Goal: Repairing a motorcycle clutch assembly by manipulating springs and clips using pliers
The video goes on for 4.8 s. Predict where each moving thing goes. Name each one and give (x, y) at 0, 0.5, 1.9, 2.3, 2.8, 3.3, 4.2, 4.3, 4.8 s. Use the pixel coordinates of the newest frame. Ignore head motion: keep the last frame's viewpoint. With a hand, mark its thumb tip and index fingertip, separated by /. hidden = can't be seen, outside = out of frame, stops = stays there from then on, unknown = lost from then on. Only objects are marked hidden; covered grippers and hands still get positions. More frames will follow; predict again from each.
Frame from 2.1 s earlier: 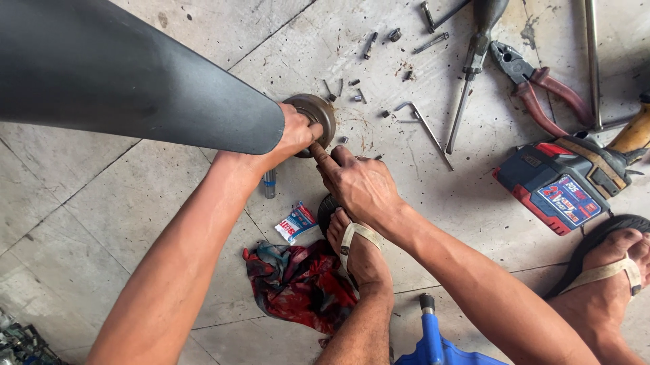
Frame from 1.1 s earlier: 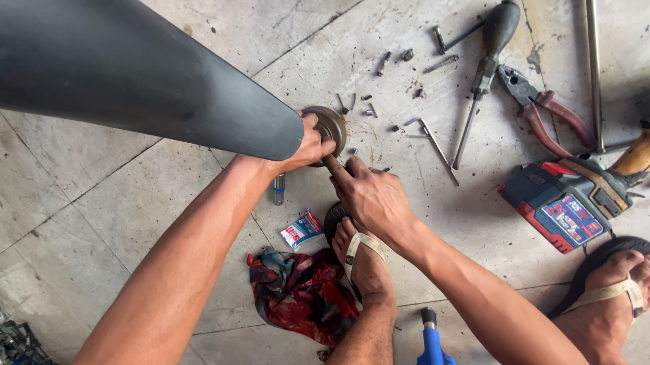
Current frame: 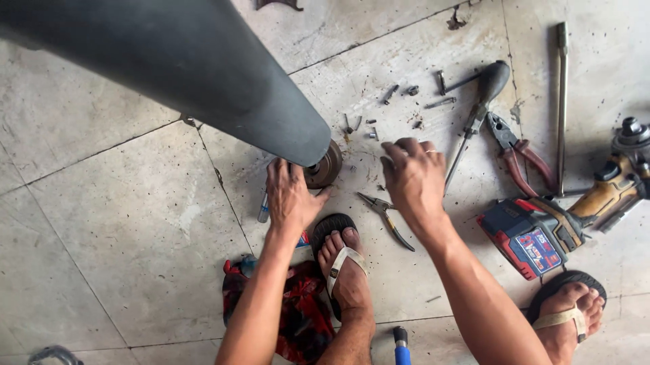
small metal spring with cap: hidden hidden hidden hidden (412, 171) (371, 193) (347, 180) (343, 176) (326, 182)
left hand: (330, 190)/(299, 154) (343, 183)/(301, 153) (412, 166)/(413, 160) (425, 158)/(423, 154) (421, 175)/(421, 169) (369, 195)/(370, 188) (325, 183)/(320, 172) (326, 188)/(318, 170) (320, 193)/(322, 185)
right hand: (387, 162)/(385, 147) (391, 141)/(395, 135) (427, 263)/(433, 258) (421, 255)/(422, 244) (440, 205)/(439, 196) (373, 205)/(374, 200) (346, 184)/(350, 177) (340, 183)/(346, 176) (330, 184)/(334, 177)

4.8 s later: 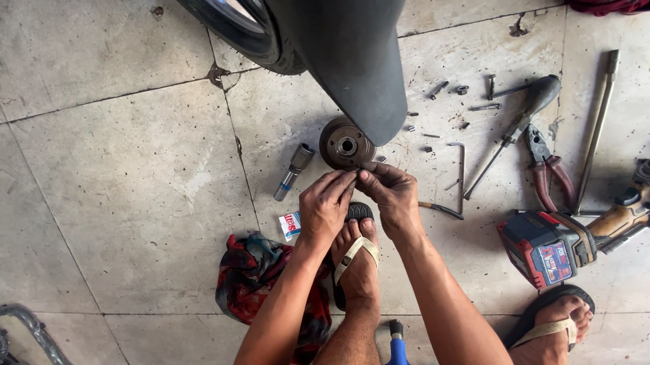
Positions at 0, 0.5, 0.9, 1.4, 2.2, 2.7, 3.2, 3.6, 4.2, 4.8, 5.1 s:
circlip pliers with worn yellow-black handles: (427, 206) (427, 206) (427, 206) (427, 206) (427, 206) (410, 211) (421, 213) (368, 186) (360, 177) (369, 170) (365, 171)
round brown metal clutch assembly: (347, 144) (347, 144) (349, 142) (349, 141) (349, 145) (340, 158) stops
small metal spring with cap: (359, 171) (356, 162) (360, 143) hidden hidden hidden hidden hidden hidden hidden hidden
left hand: (351, 182)/(356, 175) (348, 166)/(352, 152) (353, 169)/(329, 125) (352, 172)/(337, 122) (357, 172)/(348, 117) (378, 172)/(374, 158) (391, 141)/(384, 145) (329, 190)/(323, 176) (339, 196)/(331, 162) (338, 194)/(327, 160) (337, 197)/(325, 161)
right hand: (362, 175)/(365, 168) (359, 166)/(361, 158) (363, 147)/(363, 143) (358, 148)/(358, 140) (354, 146)/(357, 137) (417, 243)/(426, 223) (419, 238)/(416, 216) (375, 196)/(368, 192) (360, 184)/(359, 188) (374, 177)/(370, 184) (374, 182)/(367, 172)

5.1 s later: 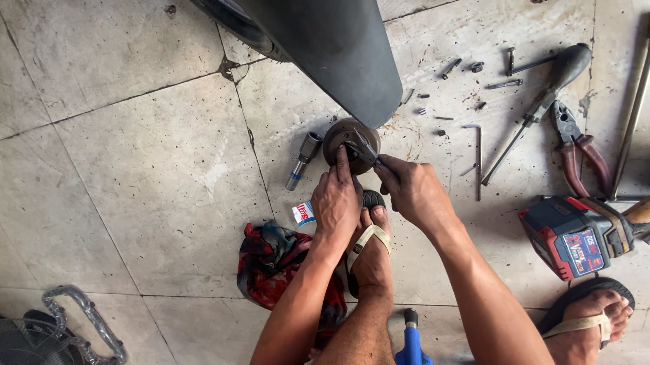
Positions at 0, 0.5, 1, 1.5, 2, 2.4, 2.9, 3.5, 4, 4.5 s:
left hand: (352, 186)/(338, 149) (352, 186)/(338, 148) (349, 182)/(340, 154) (331, 161)/(332, 144) (327, 159)/(328, 141) (327, 159)/(327, 141) (325, 160)/(325, 142) (323, 160)/(324, 142) (322, 161)/(322, 143) (334, 181)/(336, 146)
right hand: (383, 169)/(378, 159) (383, 170)/(377, 160) (379, 170)/(373, 157) (374, 181)/(368, 156) (371, 185)/(366, 155) (364, 183)/(360, 155) (370, 180)/(363, 155) (366, 182)/(359, 157) (364, 192)/(363, 158) (371, 179)/(364, 159)

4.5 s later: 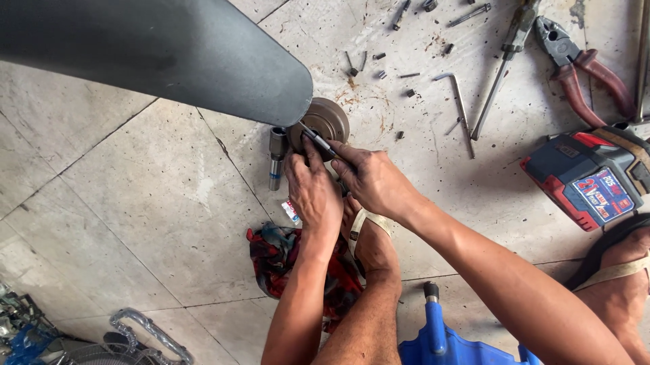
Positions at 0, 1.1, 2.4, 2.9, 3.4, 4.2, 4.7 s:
left hand: (315, 171)/(303, 137) (322, 165)/(303, 141) (317, 170)/(304, 142) (322, 171)/(304, 148) (315, 178)/(307, 152) (310, 169)/(312, 155) (306, 169)/(310, 156)
right hand: (336, 167)/(328, 146) (334, 166)/(325, 147) (342, 165)/(332, 149) (339, 168)/(326, 150) (343, 166)/(332, 151) (342, 185)/(329, 149) (342, 179)/(332, 150)

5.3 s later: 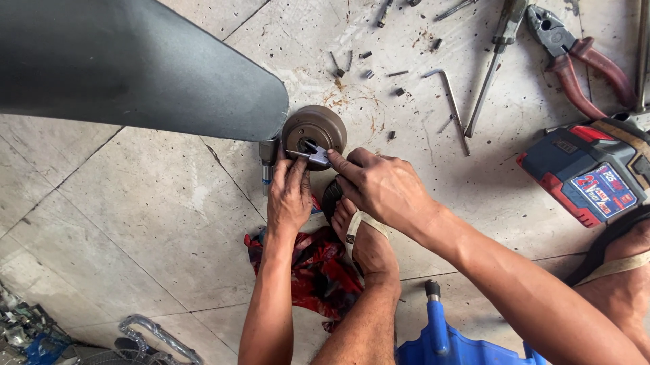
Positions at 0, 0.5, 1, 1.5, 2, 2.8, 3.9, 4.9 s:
left hand: (306, 172)/(309, 159) (304, 174)/(307, 163) (305, 172)/(308, 160) (306, 174)/(307, 163) (309, 169)/(310, 160) (301, 168)/(310, 159) (325, 187)/(307, 158) (331, 180)/(310, 152)
right hand: (344, 181)/(327, 152) (346, 184)/(328, 153) (343, 182)/(323, 152) (337, 189)/(320, 153) (339, 184)/(322, 152) (350, 178)/(329, 153) (333, 190)/(326, 156) (341, 183)/(329, 148)

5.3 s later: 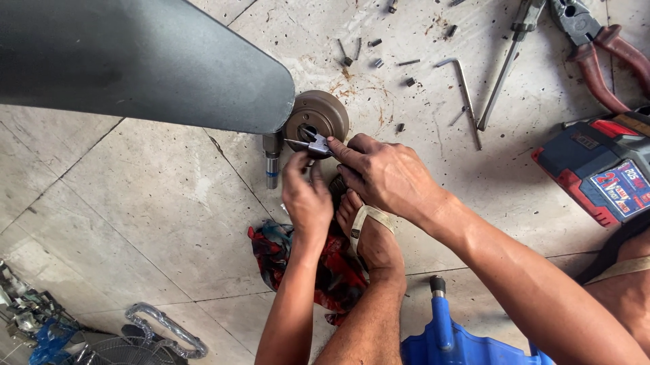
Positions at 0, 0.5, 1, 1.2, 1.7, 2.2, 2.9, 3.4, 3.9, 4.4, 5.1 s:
circlip pliers with worn yellow-black handles: (325, 148) (326, 155) (324, 155) (325, 154) (323, 156) (404, 186) (396, 188) (396, 188) (396, 188) (396, 188) (440, 193)
left hand: (316, 166)/(302, 152) (293, 137)/(296, 130) (297, 129)/(303, 128) (298, 129)/(304, 132) (301, 129)/(305, 133) (301, 142)/(318, 129) (382, 87)/(375, 66) (372, 88)/(362, 80) (301, 213)/(302, 222) (297, 199)/(292, 192) (335, 133)/(343, 129)
right hand: (346, 171)/(331, 142) (349, 176)/(331, 151) (347, 182)/(329, 147) (348, 185)/(331, 149) (346, 182)/(329, 150) (419, 208)/(408, 173) (485, 147)/(484, 147) outside/(646, 150) (644, 247)/(610, 217) (625, 241)/(611, 230) (483, 184)/(481, 178)

